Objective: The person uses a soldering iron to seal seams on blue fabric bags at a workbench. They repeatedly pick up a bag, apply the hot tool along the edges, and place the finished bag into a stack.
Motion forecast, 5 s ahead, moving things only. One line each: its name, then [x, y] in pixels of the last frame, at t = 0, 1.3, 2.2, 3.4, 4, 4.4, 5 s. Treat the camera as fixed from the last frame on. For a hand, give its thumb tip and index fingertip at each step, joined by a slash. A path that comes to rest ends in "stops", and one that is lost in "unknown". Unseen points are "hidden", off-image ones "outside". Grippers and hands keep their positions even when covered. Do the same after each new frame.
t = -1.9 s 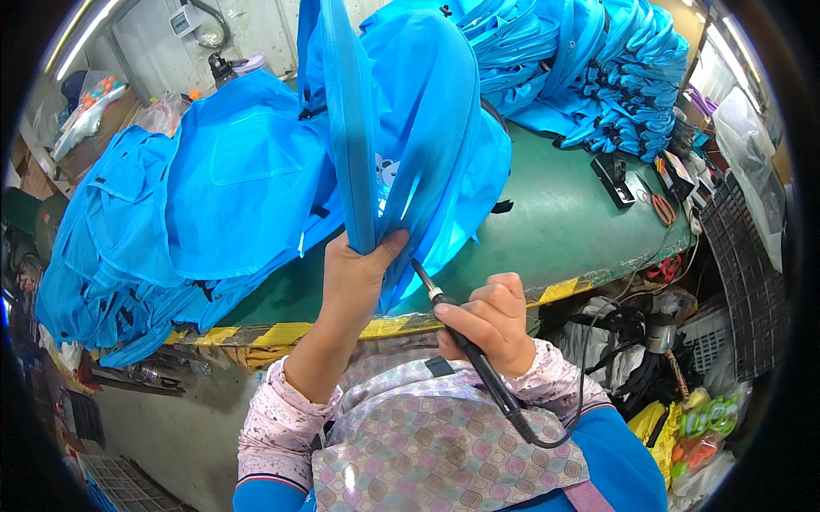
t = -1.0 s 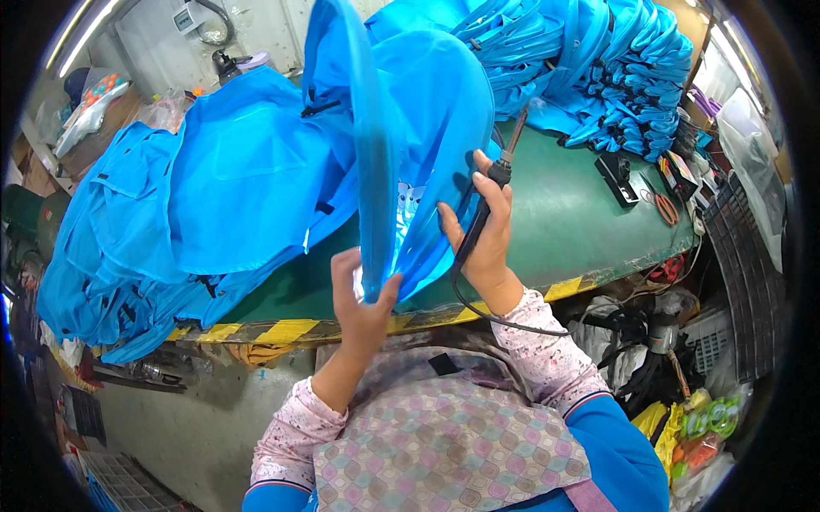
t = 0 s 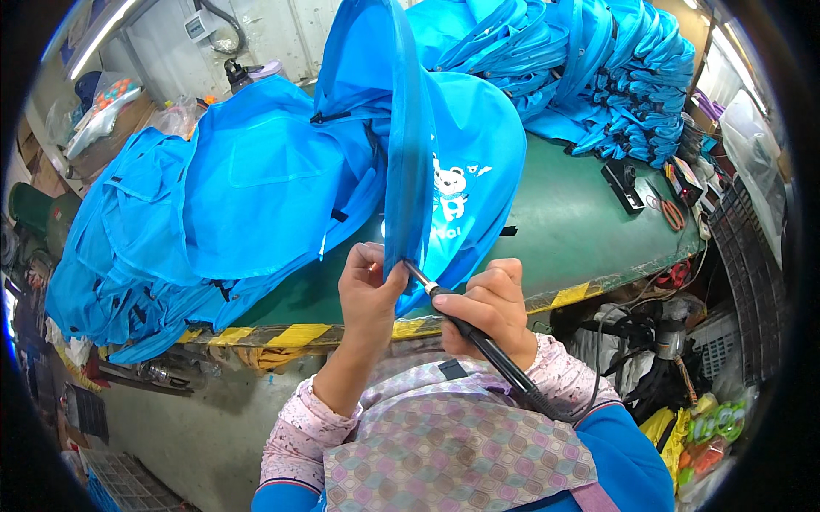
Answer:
black soldering iron: [471, 333] [554, 161] [531, 171] [493, 167] [485, 155] [490, 297] [490, 297]
blue fabric bag with bear print: [425, 160] outside [491, 25] stops
blue fabric bag with bear print: [272, 182] [272, 182] [296, 165] [329, 178] [346, 167] [354, 168] [362, 165]
left hand: [406, 262]/[388, 264] [464, 4]/outside [346, 262]/[342, 235] [306, 289]/[276, 276] [404, 265]/[400, 257] [406, 259]/[404, 237] [414, 258]/[408, 246]
right hand: [437, 316]/[438, 297] [523, 163]/[556, 147] [509, 169]/[530, 148] [450, 158]/[502, 124] [436, 154]/[480, 120] [465, 293]/[464, 273] [451, 287]/[456, 269]

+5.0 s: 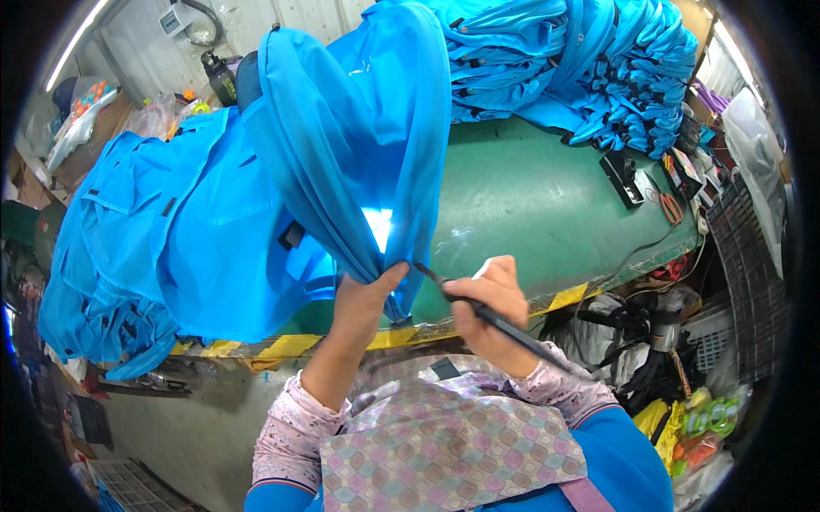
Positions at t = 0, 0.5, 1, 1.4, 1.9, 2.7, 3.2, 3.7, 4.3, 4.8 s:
black soldering iron: [487, 314] [465, 240] [460, 241] [455, 349] [521, 280] [645, 178] [480, 177] [512, 246] [455, 349] [453, 229]
blue fabric bag with bear print: [343, 173] [351, 178] [355, 175] [360, 177] [360, 176] [270, 156] [323, 173] [389, 161] [402, 161] [402, 164]
left hand: [405, 264]/[397, 250] [389, 280]/[381, 265] [401, 281]/[391, 259] [403, 274]/[399, 260] [399, 279]/[397, 271] unknown
right hand: [445, 302]/[450, 284] [432, 258]/[428, 240] [422, 252]/[430, 234] [429, 335]/[426, 318] [479, 275]/[502, 250] [585, 147]/[663, 136] [420, 181]/[469, 144] [466, 259]/[494, 227] [430, 330]/[432, 316] [428, 248]/[428, 226]

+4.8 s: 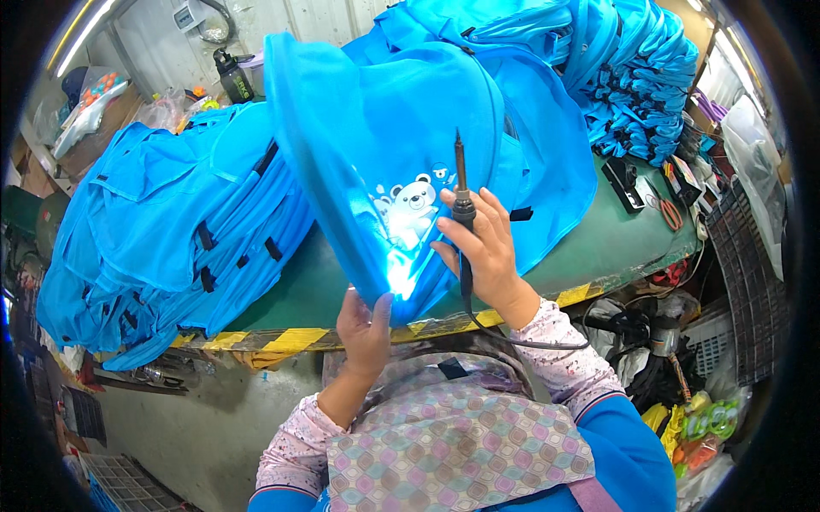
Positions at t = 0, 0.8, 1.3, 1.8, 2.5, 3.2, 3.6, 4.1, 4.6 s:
black soldering iron: [464, 224] [460, 340] [558, 207] [564, 139] [543, 180] [493, 218] [514, 236] [484, 205] [452, 172]
blue fabric bag with bear print: [416, 160] [455, 163] [424, 147] [416, 7] [511, 26] stops
blue fabric bag with bear print: [173, 198] [173, 198] [173, 198] [173, 198] [173, 198] [171, 153] [146, 161] [195, 164] [260, 134]
left hand: [389, 296]/[376, 277] [411, 274]/[399, 273] [389, 266]/[359, 240] [398, 83]/[380, 51] [480, 95]/[497, 69] [283, 191]/[278, 150] [232, 174]/[241, 137] [145, 63]/[142, 54] [394, 298]/[368, 269]
right hand: [438, 242]/[440, 219] [432, 317]/[432, 301] [535, 189]/[563, 171] [516, 153]/[567, 115] [519, 189]/[539, 167] [467, 231]/[483, 200] [486, 248]/[502, 216] [446, 223]/[465, 180] [390, 190]/[440, 145]

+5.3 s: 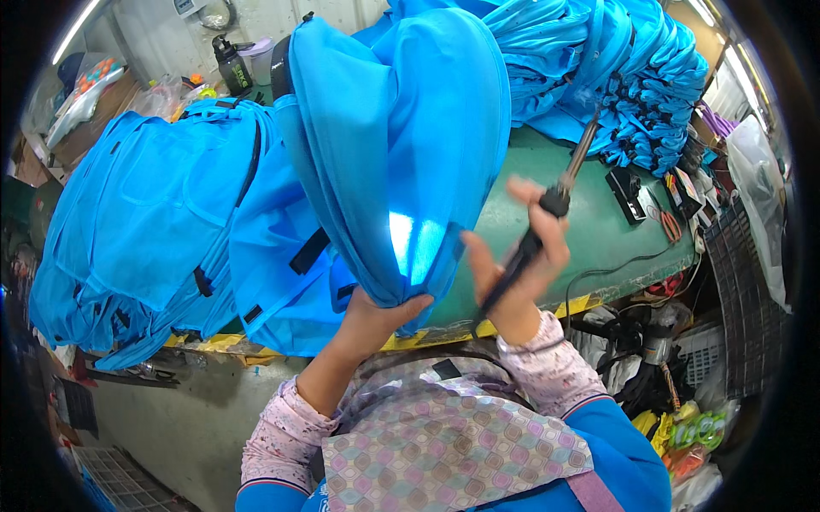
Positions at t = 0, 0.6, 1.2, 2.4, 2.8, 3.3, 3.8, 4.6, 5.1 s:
black soldering iron: [541, 228] [480, 356] [476, 233] [492, 250] [471, 265] [456, 263] [445, 368] [560, 205] [573, 233]
blue fabric bag with bear print: [378, 173] [374, 169] [389, 175] [379, 180] [369, 184] [373, 187] [382, 184] [380, 199] [372, 199]
left hand: [424, 291]/[412, 268] [421, 282]/[409, 259] [396, 290]/[376, 258] [395, 294]/[383, 273] [337, 289]/[333, 257] [383, 290]/[369, 271] [394, 289]/[384, 273] [394, 356]/[377, 335] [348, 38]/[317, 21]
right hand: [466, 235]/[525, 213] [456, 335]/[460, 321] [438, 255]/[452, 232] [453, 259]/[467, 248] [442, 268]/[443, 265] [413, 277]/[428, 260] [416, 349]/[417, 333] [523, 191]/[562, 167] [487, 240]/[572, 199]

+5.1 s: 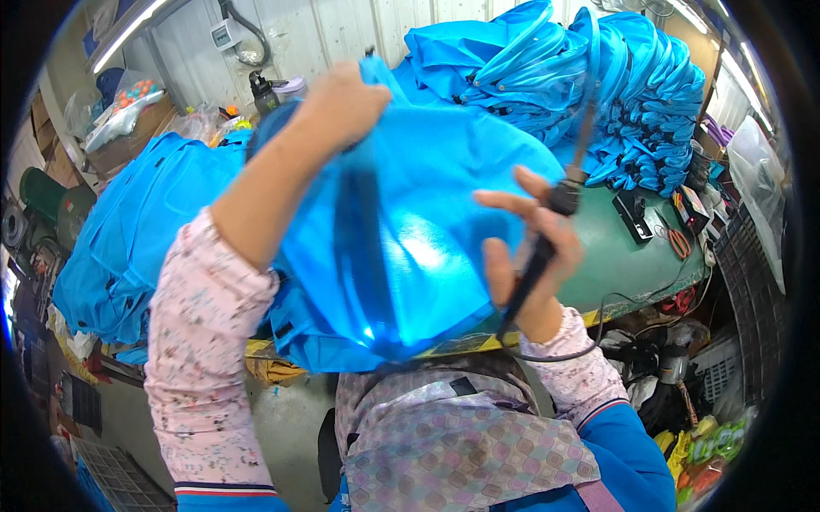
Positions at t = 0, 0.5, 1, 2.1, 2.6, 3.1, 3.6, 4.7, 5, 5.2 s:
black soldering iron: [552, 228] [560, 212] [495, 194] [463, 352] [483, 240] [468, 348] [446, 339] [553, 201] [545, 214] [548, 214]
blue fabric bag with bear print: [397, 224] [372, 177] [377, 188] [418, 180] [405, 183] [431, 181] [432, 177] [461, 57] [486, 47] [498, 60]
left hand: [378, 84]/[353, 69] [253, 7]/outside [397, 335]/[389, 310] [419, 280]/[410, 268] [399, 306]/[387, 292] [410, 286]/[407, 284] [413, 288]/[406, 284] [434, 65]/[423, 35] [468, 67]/[467, 49] [491, 78]/[494, 65]
right hand: [486, 240]/[545, 198] [472, 215]/[546, 188] [456, 194]/[486, 166] [441, 326]/[443, 315] [453, 259]/[462, 236] [435, 333]/[438, 311] [425, 322]/[421, 301] [521, 207]/[556, 186] [512, 222]/[540, 200] [523, 221]/[548, 200]

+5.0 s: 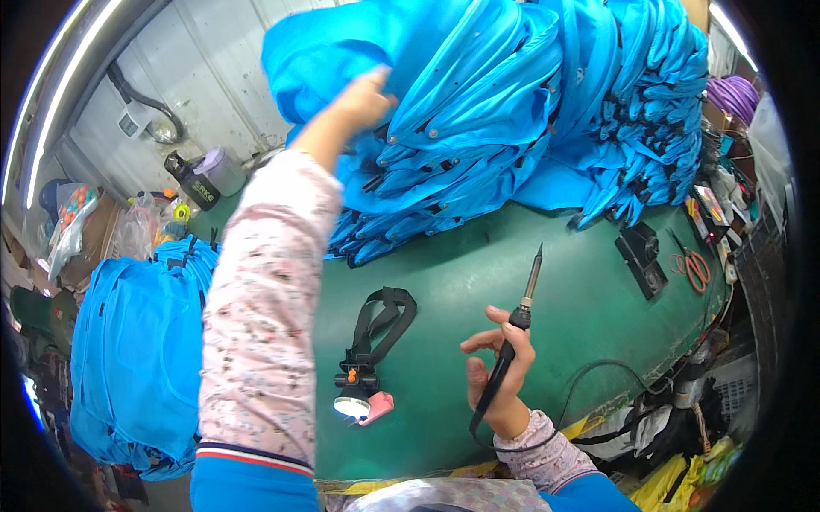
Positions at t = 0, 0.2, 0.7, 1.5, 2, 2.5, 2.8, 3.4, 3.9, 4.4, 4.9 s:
black soldering iron: [510, 343] [514, 344] [472, 377] [384, 444] [328, 441] [366, 360] [410, 371] outside [429, 498] [370, 436] [377, 414]
blue fabric bag with bear print: [397, 64] [413, 87] [332, 122] stops
blue fabric bag with bear print: [141, 352] [141, 352] [156, 356] [194, 340] [228, 394] [259, 375] [267, 359] [277, 361] [275, 356] [279, 349] [283, 369]
left hand: [382, 99]/[377, 69] [415, 109]/[416, 88] [229, 381]/[216, 352] [78, 344]/[63, 301] [345, 476]/[335, 464] [352, 438]/[354, 428] [357, 454]/[349, 417] [359, 441]/[360, 417] [360, 440]/[359, 423] [328, 442]/[315, 422] [314, 454]/[308, 420]
right hand: [463, 358]/[503, 325] [478, 360]/[515, 319] [441, 384]/[464, 343] [349, 437]/[347, 424] [300, 433]/[296, 439] [317, 363]/[330, 312] [364, 378]/[398, 330] [391, 507]/[389, 504] [395, 495]/[399, 481] [358, 443]/[338, 446] [363, 421]/[351, 425]

